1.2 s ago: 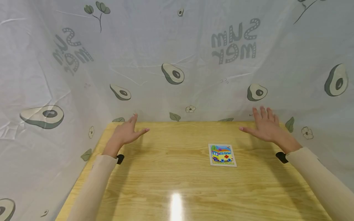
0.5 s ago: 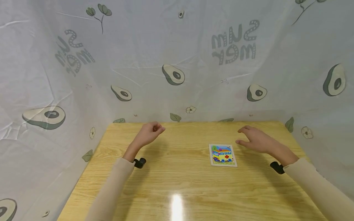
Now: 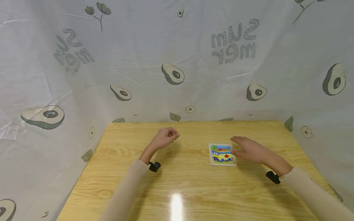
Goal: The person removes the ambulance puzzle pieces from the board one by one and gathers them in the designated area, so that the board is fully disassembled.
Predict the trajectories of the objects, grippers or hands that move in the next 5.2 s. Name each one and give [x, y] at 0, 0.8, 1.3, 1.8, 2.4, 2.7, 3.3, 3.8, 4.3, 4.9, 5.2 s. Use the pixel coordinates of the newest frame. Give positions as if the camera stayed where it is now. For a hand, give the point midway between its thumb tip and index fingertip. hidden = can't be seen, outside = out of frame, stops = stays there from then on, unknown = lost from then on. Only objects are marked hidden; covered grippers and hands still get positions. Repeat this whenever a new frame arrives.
left hand: [183, 135] [201, 144] [209, 144] [214, 147] [217, 147] [218, 148] [218, 149] [218, 150] [218, 150] [217, 148] [217, 147]
right hand: [233, 145] [229, 155] [224, 159] [225, 162] stops

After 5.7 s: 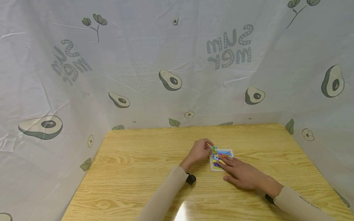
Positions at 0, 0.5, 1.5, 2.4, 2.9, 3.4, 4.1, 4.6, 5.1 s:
puzzle piece with green tree: [215, 150] [210, 151] [179, 151] [165, 152] stops
left hand: [215, 148] [211, 148] [180, 149] [167, 150] [165, 150] [165, 151] [166, 152] [166, 151] [173, 145]

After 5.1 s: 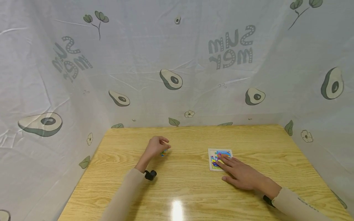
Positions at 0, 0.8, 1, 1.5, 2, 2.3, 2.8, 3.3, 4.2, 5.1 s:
left hand: [173, 145] [199, 144] [206, 145] [218, 150] [221, 154] [221, 155] [221, 157] [220, 157] [221, 156] [221, 151]

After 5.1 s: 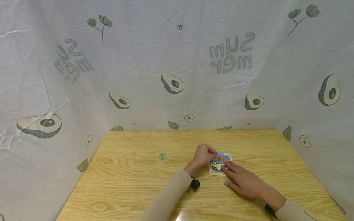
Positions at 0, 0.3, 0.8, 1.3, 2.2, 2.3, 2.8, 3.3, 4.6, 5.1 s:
blue and red puzzle piece: [220, 156] [218, 154] [209, 151] [192, 151] [173, 155] stops
left hand: [221, 155] [217, 154] [208, 150] [193, 151] [174, 154] [173, 154] [174, 154] [175, 155] [175, 147] [189, 142]

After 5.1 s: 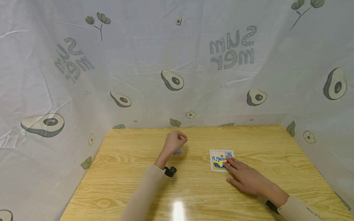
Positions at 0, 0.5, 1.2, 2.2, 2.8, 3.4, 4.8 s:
blue corner puzzle piece: [228, 154] [228, 154] [228, 154] [228, 154] [229, 155] [230, 155] [198, 147]
left hand: [191, 139] [213, 144] [229, 155] [230, 157] [231, 155] [231, 153] [199, 144]

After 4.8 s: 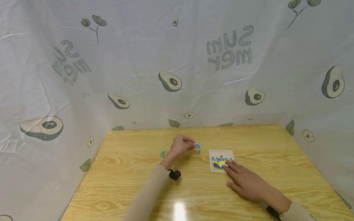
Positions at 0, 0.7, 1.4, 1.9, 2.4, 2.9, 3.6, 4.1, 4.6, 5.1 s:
blue corner puzzle piece: [197, 147] [187, 152] stops
left hand: [198, 144] [189, 149] [190, 150] [192, 153] [192, 152] [192, 152] [193, 139] [211, 147] [222, 160] [221, 162]

